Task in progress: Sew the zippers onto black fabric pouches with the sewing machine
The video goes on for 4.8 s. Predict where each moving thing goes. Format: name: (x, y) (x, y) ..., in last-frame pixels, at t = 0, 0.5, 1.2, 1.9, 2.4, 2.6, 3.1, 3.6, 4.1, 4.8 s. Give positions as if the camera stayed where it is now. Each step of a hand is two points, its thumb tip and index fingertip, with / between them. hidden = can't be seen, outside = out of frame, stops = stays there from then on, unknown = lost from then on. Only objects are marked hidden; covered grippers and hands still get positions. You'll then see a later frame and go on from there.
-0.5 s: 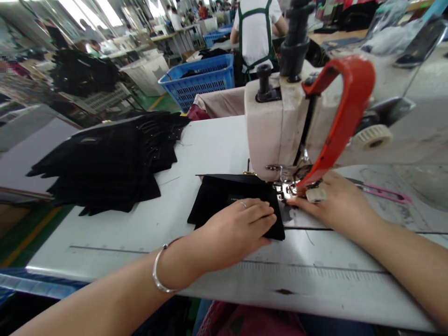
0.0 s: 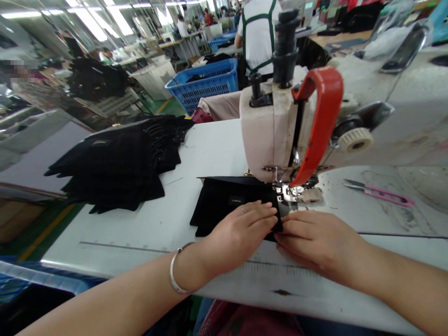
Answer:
black fabric zipper pouch: (237, 205) (237, 194) (239, 192) (239, 190) (238, 183) (238, 182) (237, 180) (237, 177) (236, 173) (220, 202)
left hand: (267, 230)/(281, 223) (269, 215)/(278, 209) (273, 216)/(279, 215) (274, 215)/(280, 215) (271, 208)/(279, 210) (265, 207)/(277, 209) (261, 197)/(276, 204) (267, 198)/(274, 201) (264, 188)/(273, 192) (267, 199)/(273, 193)
right hand: (283, 243)/(275, 242) (281, 235)/(272, 228) (294, 230)/(283, 227) (292, 229)/(280, 222) (293, 220)/(278, 209) (292, 218)/(279, 208) (295, 215)/(286, 211) (291, 213)/(279, 203) stops

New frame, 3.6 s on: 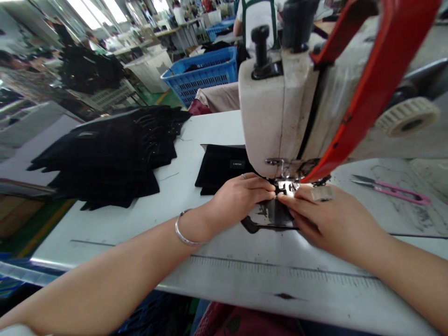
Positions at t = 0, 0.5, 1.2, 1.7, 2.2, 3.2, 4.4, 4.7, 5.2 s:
black fabric zipper pouch: (237, 172) (235, 168) (218, 199) (259, 249) (260, 250) (255, 244) (253, 242) (252, 243) (252, 221)
left hand: (268, 195)/(276, 198) (266, 184)/(275, 189) (268, 196)/(274, 189) (263, 203)/(275, 196) (264, 202)/(280, 199) (275, 312)/(288, 302) (273, 318)/(289, 314) (274, 328)/(291, 322) (282, 276)/(287, 239)
right hand: (294, 211)/(281, 200) (293, 210)/(280, 200) (296, 212)/(281, 202) (296, 219)/(278, 208) (297, 228)/(288, 232) (294, 328)/(280, 316) (301, 330)/(296, 324) outside/(290, 324) (305, 319)/(280, 309)

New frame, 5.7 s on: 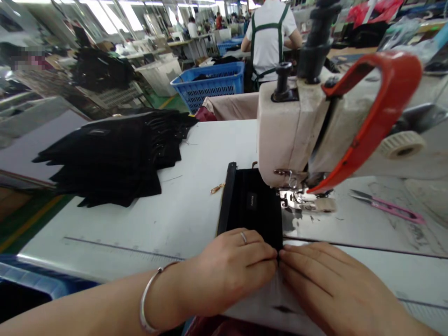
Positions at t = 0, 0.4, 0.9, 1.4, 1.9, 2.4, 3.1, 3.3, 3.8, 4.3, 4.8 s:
black fabric zipper pouch: (253, 207) (252, 190) (251, 171) (250, 167) (249, 168) (227, 189) (247, 225) (247, 222) (245, 208) (244, 197) (242, 191)
left hand: (271, 274)/(278, 272) (272, 239)/(276, 241) (274, 206)/(276, 207) (272, 197)/(275, 200) (272, 195)/(275, 201) (265, 206)/(272, 201) (268, 218)/(281, 210) (280, 256)/(282, 225) (276, 241)/(283, 214) (273, 224)/(279, 205) (273, 222)/(278, 202)
right hand: (301, 283)/(279, 272) (290, 246)/(277, 237) (290, 218)/(280, 207) (289, 216)/(281, 207) (289, 217)/(280, 207) (291, 222)/(283, 215) (303, 228)/(280, 219) (303, 228)/(281, 222) (301, 225)/(282, 213) (300, 219)/(280, 204) (305, 208)/(301, 203)

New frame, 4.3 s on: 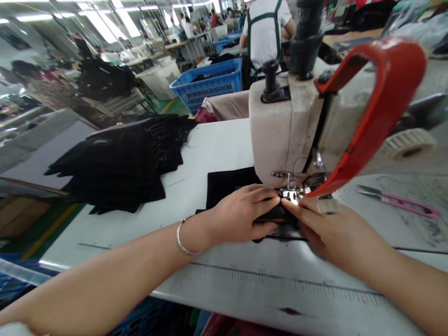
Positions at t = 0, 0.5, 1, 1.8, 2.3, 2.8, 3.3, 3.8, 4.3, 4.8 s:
black fabric zipper pouch: (246, 198) (244, 192) (241, 184) (242, 190) (239, 190) (239, 187) (239, 183) stops
metal swing-away seam guide: (305, 199) (308, 203) (312, 228) (314, 219) (314, 219) (314, 219) (314, 219) (314, 219) hidden hidden
left hand: (277, 224)/(283, 205) (277, 223)/(281, 202) (274, 207)/(278, 201) (280, 219)/(283, 217) (281, 219)/(285, 220) (279, 213)/(284, 214) (279, 208)/(283, 210) (279, 201)/(281, 206) (279, 200)/(283, 203) (277, 200)/(282, 203)
right hand: (305, 218)/(284, 203) (309, 206)/(305, 201) (292, 218)/(299, 217) (295, 219)/(291, 217) (295, 220)/(287, 219) (294, 214)/(287, 214) (295, 209)/(287, 208) (295, 205)/(288, 206) (294, 203)/(287, 204) (292, 204)/(285, 204)

